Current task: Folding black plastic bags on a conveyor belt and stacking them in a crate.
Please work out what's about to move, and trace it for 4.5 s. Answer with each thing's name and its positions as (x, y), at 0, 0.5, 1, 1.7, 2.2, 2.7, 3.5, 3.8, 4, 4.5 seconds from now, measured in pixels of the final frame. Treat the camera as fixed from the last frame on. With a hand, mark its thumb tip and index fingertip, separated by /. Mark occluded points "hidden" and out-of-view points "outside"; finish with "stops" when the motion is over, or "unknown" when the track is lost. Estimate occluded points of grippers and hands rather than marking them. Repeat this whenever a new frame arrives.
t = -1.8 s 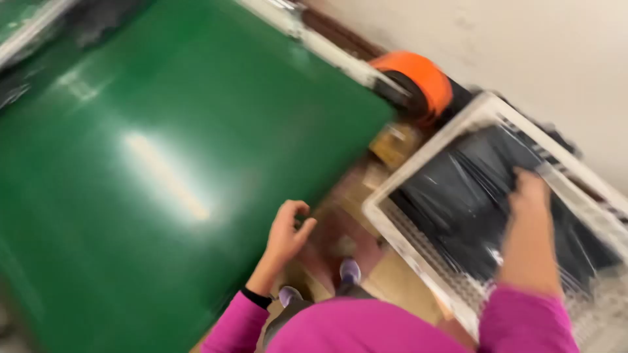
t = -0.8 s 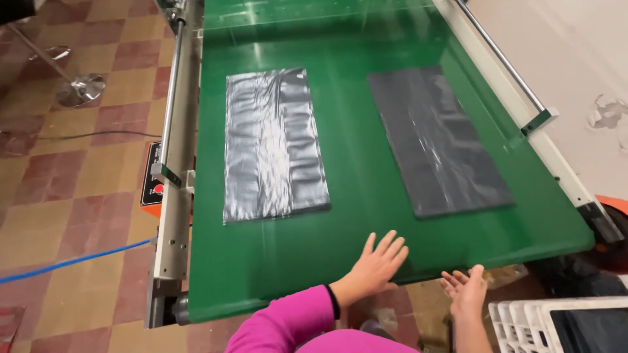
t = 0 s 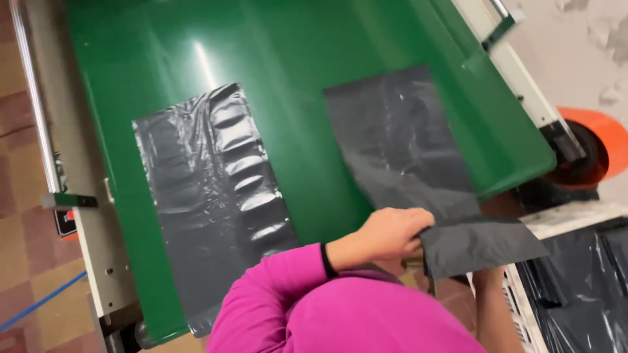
black plastic bag: (417, 172) (390, 147) (389, 142) (387, 167) (394, 179) (403, 181) (412, 174) (413, 170) (406, 169) (402, 178)
left hand: (417, 237)/(425, 226) (332, 130)/(325, 137) (329, 130)/(322, 138) (303, 153)/(333, 156) (354, 220)/(352, 204) (373, 215)/(366, 211) (397, 155)/(377, 159) (367, 173)/(360, 169) (340, 250)/(319, 226) (213, 322)/(205, 307)
right hand: (475, 242)/(485, 227) (432, 119)/(436, 114) (406, 104)/(407, 85) (425, 179)/(421, 173) (428, 203)/(424, 196) (377, 222)/(377, 210) (422, 188)/(431, 184) (371, 181)/(376, 154) (367, 186)/(371, 155) (285, 300)/(261, 293)

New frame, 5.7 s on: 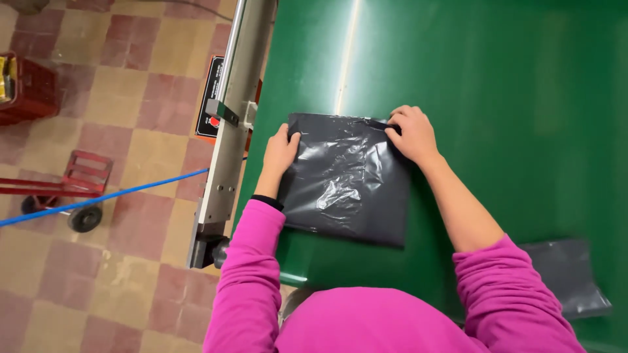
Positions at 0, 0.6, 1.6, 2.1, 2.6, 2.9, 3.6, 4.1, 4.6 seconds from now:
black plastic bag: (564, 277) (564, 277) (564, 277) (564, 277) (564, 277) (564, 277) (564, 277) (528, 334) outside
black plastic bag: (345, 178) (343, 181) (345, 191) (333, 204) (336, 212) (350, 227) (366, 228) (428, 298) (438, 328)
left hand: (299, 133)/(290, 126) (320, 161)/(312, 148) (373, 227)/(378, 212) (281, 179)/(295, 173) (286, 237)/(286, 230) (309, 260)/(308, 254) (366, 222)/(359, 206) (424, 316)/(439, 309) outside/(436, 352)
right hand: (388, 131)/(391, 126) (375, 141)/(379, 132) (385, 146)/(385, 133) (360, 235)/(358, 229) (355, 252)/(354, 241) (316, 272)/(315, 257) (516, 332)/(511, 336) (547, 352)/(548, 345) outside

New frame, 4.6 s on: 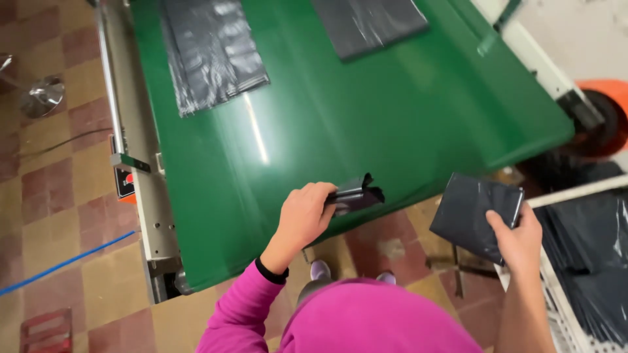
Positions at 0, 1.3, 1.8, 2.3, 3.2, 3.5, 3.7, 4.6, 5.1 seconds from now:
black plastic bag: (476, 217) (348, 160) (464, 191) outside outside hidden hidden hidden hidden
black plastic bag: (353, 196) (344, 178) (436, 199) outside hidden hidden hidden hidden hidden
black plastic bag: (368, 20) (368, 20) (368, 20) (368, 20) (368, 20) (467, 109) (447, 106) (394, 84) (394, 83)
left hand: (333, 204)/(333, 190) (331, 145)/(330, 155) (434, 187)/(442, 166) outside (425, 212)/(437, 189) (425, 194)/(440, 176) (427, 185)/(438, 173) (345, 82)/(340, 87) (385, 108)/(378, 99)
right hand: (491, 213)/(503, 203) (363, 158)/(372, 146) (442, 197)/(469, 154) outside (459, 204)/(441, 203) (458, 193)/(448, 187) (466, 199)/(470, 186) (432, 75)/(440, 63) (412, 75)/(413, 64)

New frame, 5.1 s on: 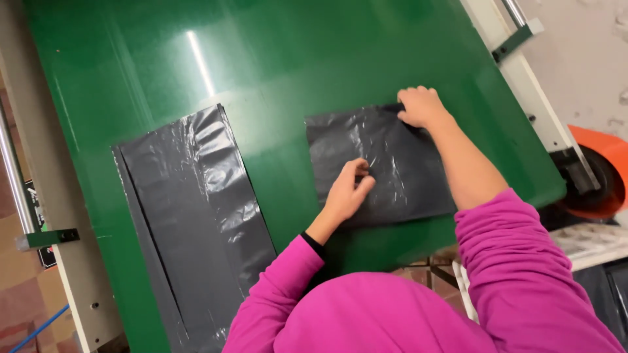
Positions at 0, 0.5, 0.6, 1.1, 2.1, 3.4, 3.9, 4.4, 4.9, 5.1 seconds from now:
black plastic bag: (381, 165) (382, 199) (382, 201) (408, 217) (412, 197) stops
black plastic bag: (194, 226) (194, 226) (194, 226) (194, 226) (202, 224) (239, 201) (236, 226) (228, 240) (267, 215) (274, 216)
left hand: (369, 176)/(360, 159) (311, 185)/(321, 179) (332, 210)/(314, 191) (394, 237)/(384, 236) (265, 347)/(234, 325) (134, 187)/(124, 182) (125, 229)/(167, 214) (174, 302)/(158, 289) (222, 228)/(232, 243) (236, 222)/(226, 223)
right hand: (400, 115)/(402, 101) (430, 217)/(424, 212) (431, 220)/(426, 214) (387, 260)/(383, 243) (294, 336)/(267, 338) (220, 155)/(215, 134) (216, 208)/(207, 204) (246, 268)/(236, 265) (262, 264)/(259, 253) (282, 236)/(278, 230)

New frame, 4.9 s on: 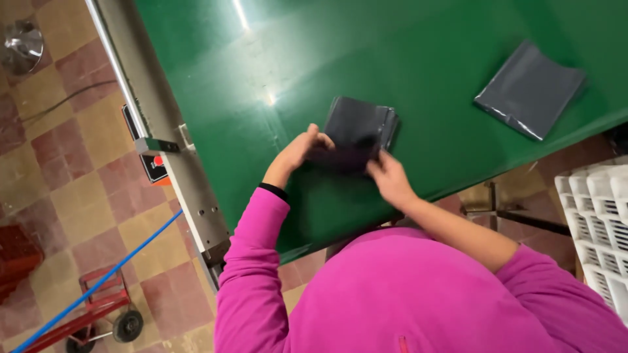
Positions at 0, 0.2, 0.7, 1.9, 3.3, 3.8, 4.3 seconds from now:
black plastic bag: (530, 90) (530, 90) (530, 90) (607, 145) (396, 126) (582, 152) outside
black plastic bag: (353, 135) (361, 136) (422, 120) (450, 133) (383, 133) (546, 158) outside
left hand: (323, 135)/(330, 153) (338, 126)/(326, 131) (413, 121)/(414, 111) (426, 126)/(418, 115) (407, 111)/(396, 107) outside outside
right hand: (367, 167)/(362, 158) (383, 142)/(376, 139) (573, 157)/(566, 166) outside (432, 121)/(426, 104) outside outside

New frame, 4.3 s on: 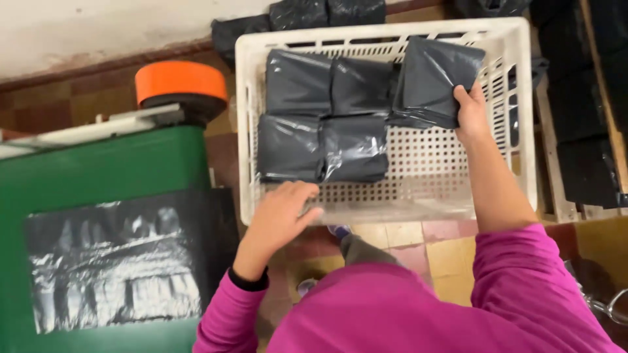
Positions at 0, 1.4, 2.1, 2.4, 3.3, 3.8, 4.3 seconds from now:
black plastic bag: (128, 260) (128, 260) (149, 280) (142, 263) (143, 268) (144, 299) (150, 294)
left hand: (317, 209)/(312, 190) (225, 300)/(214, 283) outside (65, 352)/(75, 347) (81, 346)/(99, 317) outside (173, 334)/(173, 333)
right hand: (453, 87)/(453, 71) (300, 209)/(299, 218) (203, 247)/(186, 237) (100, 252)/(93, 240) (81, 258)/(68, 253) (152, 283)/(142, 289) (186, 327)/(165, 332)

